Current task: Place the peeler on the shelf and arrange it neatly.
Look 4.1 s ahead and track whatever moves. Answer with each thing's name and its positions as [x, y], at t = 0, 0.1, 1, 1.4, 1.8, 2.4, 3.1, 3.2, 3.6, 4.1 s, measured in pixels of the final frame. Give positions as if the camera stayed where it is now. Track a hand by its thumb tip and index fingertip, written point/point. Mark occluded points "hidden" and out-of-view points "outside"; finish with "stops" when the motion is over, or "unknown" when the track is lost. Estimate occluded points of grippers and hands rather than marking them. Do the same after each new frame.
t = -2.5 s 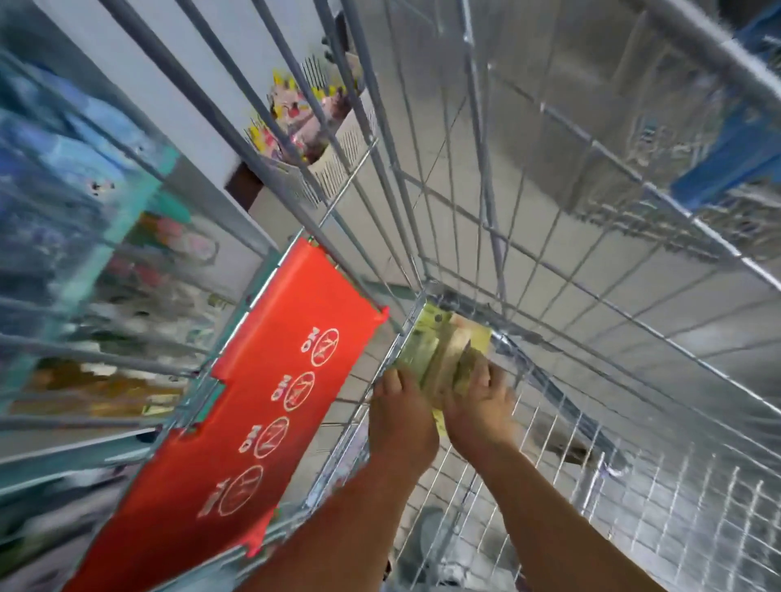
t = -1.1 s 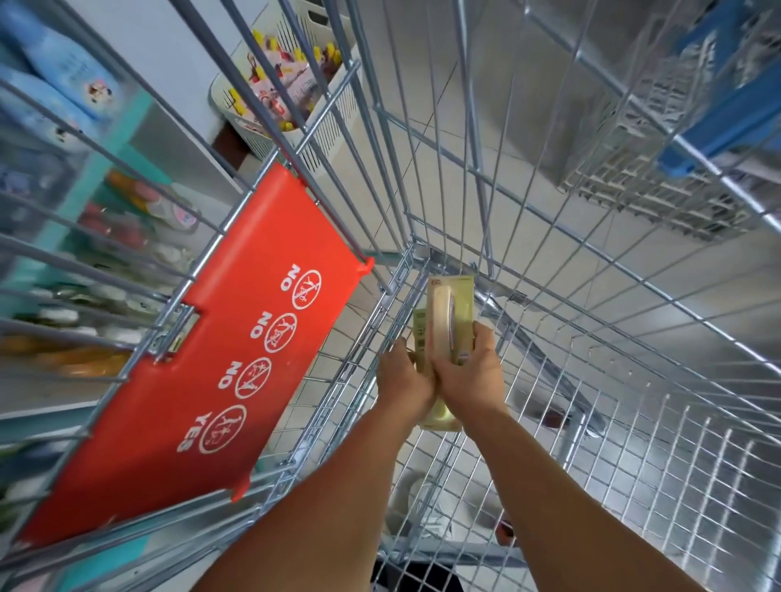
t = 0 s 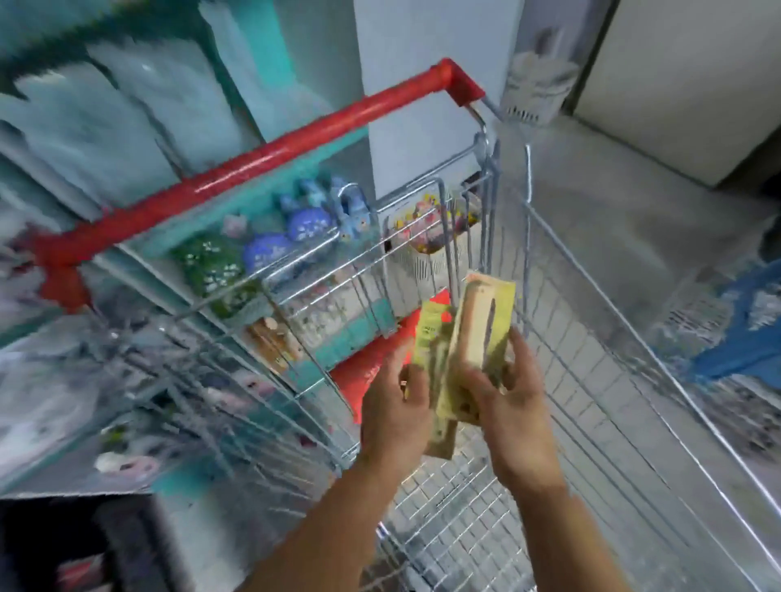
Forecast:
beige peeler in yellow-green pack: [478, 345] [446, 326] hidden hidden hidden hidden hidden hidden hidden hidden
green peeler in yellow-green pack: [432, 372] [400, 347] hidden hidden hidden hidden hidden hidden hidden hidden
left hand: [418, 365]/[416, 336] [379, 347]/[375, 311] unknown
right hand: [461, 362]/[489, 318] [427, 350]/[455, 295] unknown

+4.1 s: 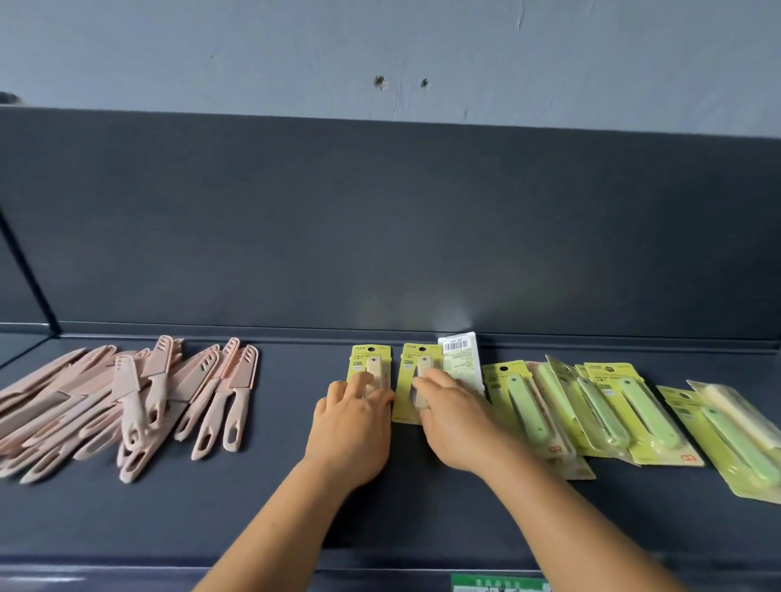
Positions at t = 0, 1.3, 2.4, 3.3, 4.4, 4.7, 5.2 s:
beige peeler in yellow-green pack: [419, 382] [430, 378] [434, 406] [417, 384] [414, 377] stops
beige peeler in yellow-green pack: [463, 366] [466, 363] [487, 322] [453, 390] [458, 374] stops
green peeler in yellow-green pack: [525, 409] [525, 409] [525, 409] [525, 409] [523, 406] [517, 389] [511, 392]
beige peeler in yellow-green pack: [565, 439] [565, 439] [565, 439] [565, 439] [565, 439] [565, 439] [572, 408]
left hand: [389, 397]/[397, 378] [443, 415]/[443, 358] [466, 322]/[470, 322] [423, 408]/[416, 377] [497, 415]/[496, 357] [543, 436]/[532, 374] [523, 431]/[515, 378]
right hand: [429, 403]/[414, 382] [477, 388]/[472, 362] [534, 293]/[504, 308] [472, 380]/[466, 375] [533, 374]/[522, 336] [544, 393]/[543, 348] [550, 427]/[550, 372]

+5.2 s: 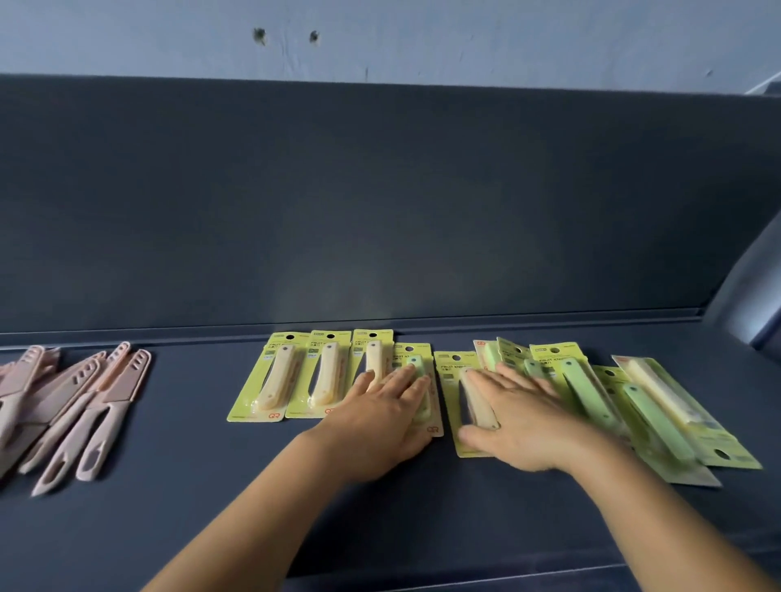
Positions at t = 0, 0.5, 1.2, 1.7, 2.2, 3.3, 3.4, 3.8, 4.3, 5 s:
green peeler in yellow-green pack: [416, 385] [422, 364] stops
beige peeler in yellow-green pack: [470, 400] [461, 365] [457, 363] [471, 358] stops
green peeler in yellow-green pack: [491, 356] [491, 356] [491, 356] [522, 356] [551, 358] [553, 345] [554, 339] [575, 321] [523, 338] [491, 358]
green peeler in yellow-green pack: [525, 366] [525, 366] [525, 366] [549, 351] [598, 374] [631, 365] stops
left hand: [430, 425]/[427, 368] [442, 396]/[437, 347] [434, 390]/[431, 348] [486, 392]/[488, 341] [559, 408]/[548, 372] [534, 389]/[531, 358] [527, 381]/[530, 352] [513, 331]/[520, 321] [498, 376]/[482, 338] [481, 368]/[468, 337]
right hand: [457, 420]/[463, 358] [461, 376]/[465, 334] [461, 374]/[462, 332] [504, 374]/[511, 326] [594, 401]/[567, 360] [568, 361]/[542, 321] [564, 360]/[537, 312] [568, 313]/[570, 300] [537, 346]/[504, 321] [485, 381]/[479, 340]

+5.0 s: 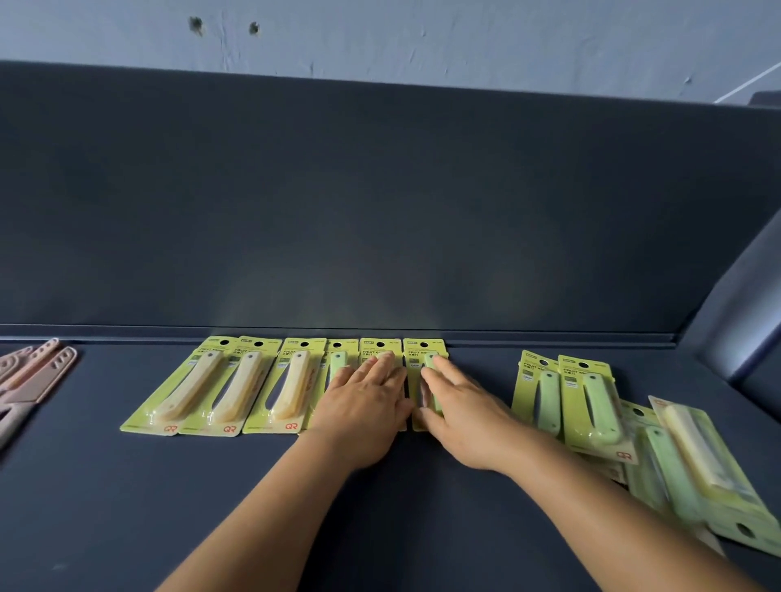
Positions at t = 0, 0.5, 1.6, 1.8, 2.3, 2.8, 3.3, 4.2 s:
beige peeler in yellow-green pack: [714, 464] [714, 464] [714, 464] [714, 464] [714, 464] [714, 464] [714, 464] [719, 435]
green peeler in yellow-green pack: [665, 474] [665, 474] [665, 474] [665, 474] [656, 476] [612, 405] [598, 380] [627, 383]
green peeler in yellow-green pack: [539, 397] [539, 397] [482, 377] [480, 374] [481, 386] stops
green peeler in yellow-green pack: [597, 408] [597, 408] [514, 379] [517, 377] [536, 374] stops
green peeler in yellow-green pack: hidden hidden [597, 395] [597, 395] [599, 403] [571, 383] [573, 377] [584, 378]
left hand: [411, 389]/[408, 353] [495, 412]/[490, 352] [506, 409]/[495, 362] [509, 405]/[500, 356] [605, 436]/[606, 392] [582, 409]/[577, 366] [594, 400]/[576, 365] [657, 429]/[653, 388]
right hand: [415, 403]/[419, 357] [495, 386]/[501, 340] [525, 401]/[505, 362] [523, 396]/[511, 357] [628, 461]/[626, 441] [619, 406]/[590, 378] [600, 370]/[578, 349] [761, 444]/[726, 420]

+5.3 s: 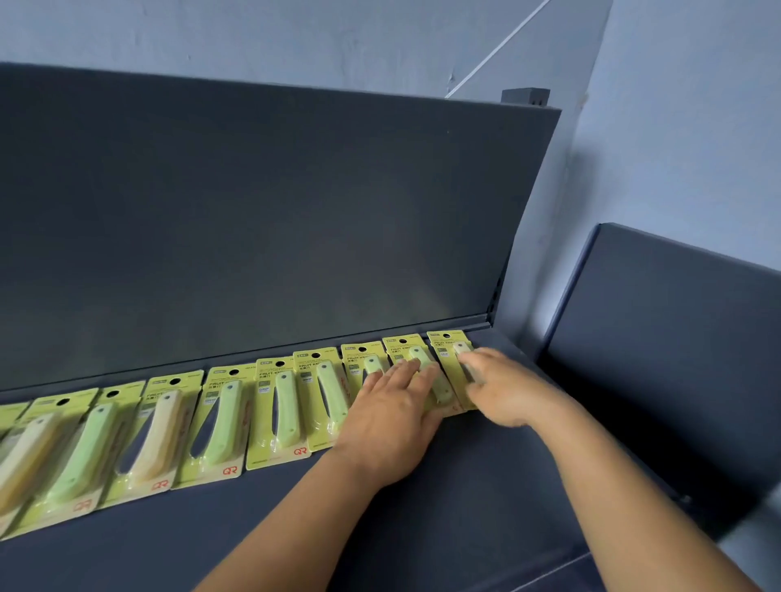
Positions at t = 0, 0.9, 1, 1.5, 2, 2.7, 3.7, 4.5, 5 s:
beige peeler in yellow-green pack: [24, 461] [24, 461] [24, 461] [24, 461] [24, 461] [24, 461] [24, 461] [24, 461] outside
beige peeler in yellow-green pack: [14, 466] [14, 466] [14, 466] [14, 466] [14, 466] [14, 466] [3, 461] outside outside
green peeler in yellow-green pack: [218, 425] [218, 425] [218, 425] [218, 425] [218, 425] [204, 415] [218, 425] stops
green peeler in yellow-green pack: [279, 411] [279, 411] [279, 411] [274, 394] [280, 398] [260, 411] stops
left hand: [442, 400]/[438, 353] [430, 400]/[415, 350] [397, 410]/[380, 355] [311, 437]/[304, 377] [315, 429]/[310, 374] [168, 483]/[169, 401] [17, 508]/[51, 434] [31, 505]/[41, 420] outside
right hand: [470, 378]/[455, 350] [435, 380]/[426, 334] [391, 398]/[385, 342] [317, 431]/[318, 371] [329, 429]/[329, 370] [177, 464]/[196, 390] [54, 510]/[56, 428] [36, 507]/[64, 429] outside

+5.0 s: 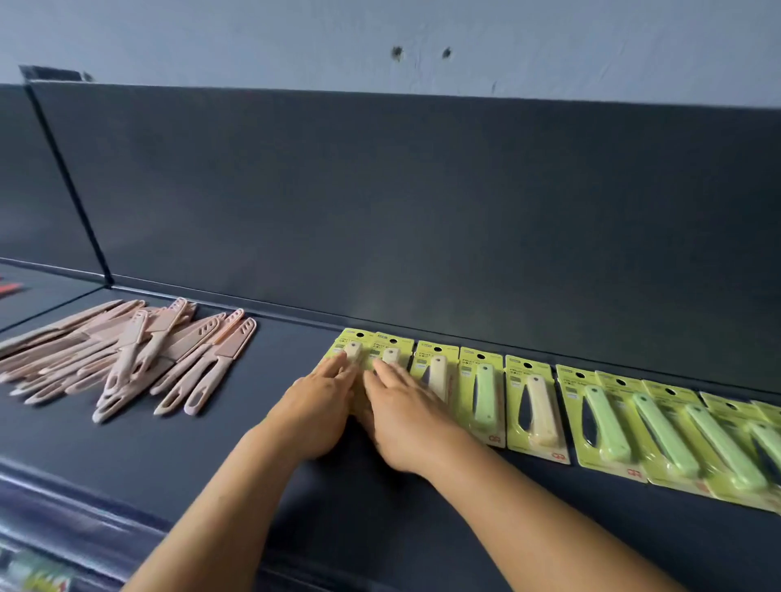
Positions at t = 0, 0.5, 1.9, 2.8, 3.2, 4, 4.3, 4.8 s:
beige peeler in yellow-green pack: [345, 360] [345, 358] hidden [244, 351] stops
beige peeler in yellow-green pack: [387, 364] [392, 363] hidden [221, 346] stops
pink sheathed knife: [55, 330] [55, 330] outside outside outside outside outside outside
pink sheathed knife: hidden hidden [76, 315] [48, 327] [75, 320] [49, 308] stops
left hand: [350, 384]/[366, 343] [353, 383]/[362, 343] [20, 348]/[56, 333] outside/[24, 326] [14, 325]/[18, 338] [35, 334]/[76, 307] [44, 343]/[81, 326] [36, 344]/[77, 316]
right hand: [377, 408]/[363, 357] [370, 400]/[363, 356] [49, 342]/[66, 336] [13, 350]/[54, 339] [63, 335]/[84, 338] [68, 318]/[96, 321] [81, 334]/[111, 329] [102, 334]/[125, 315]

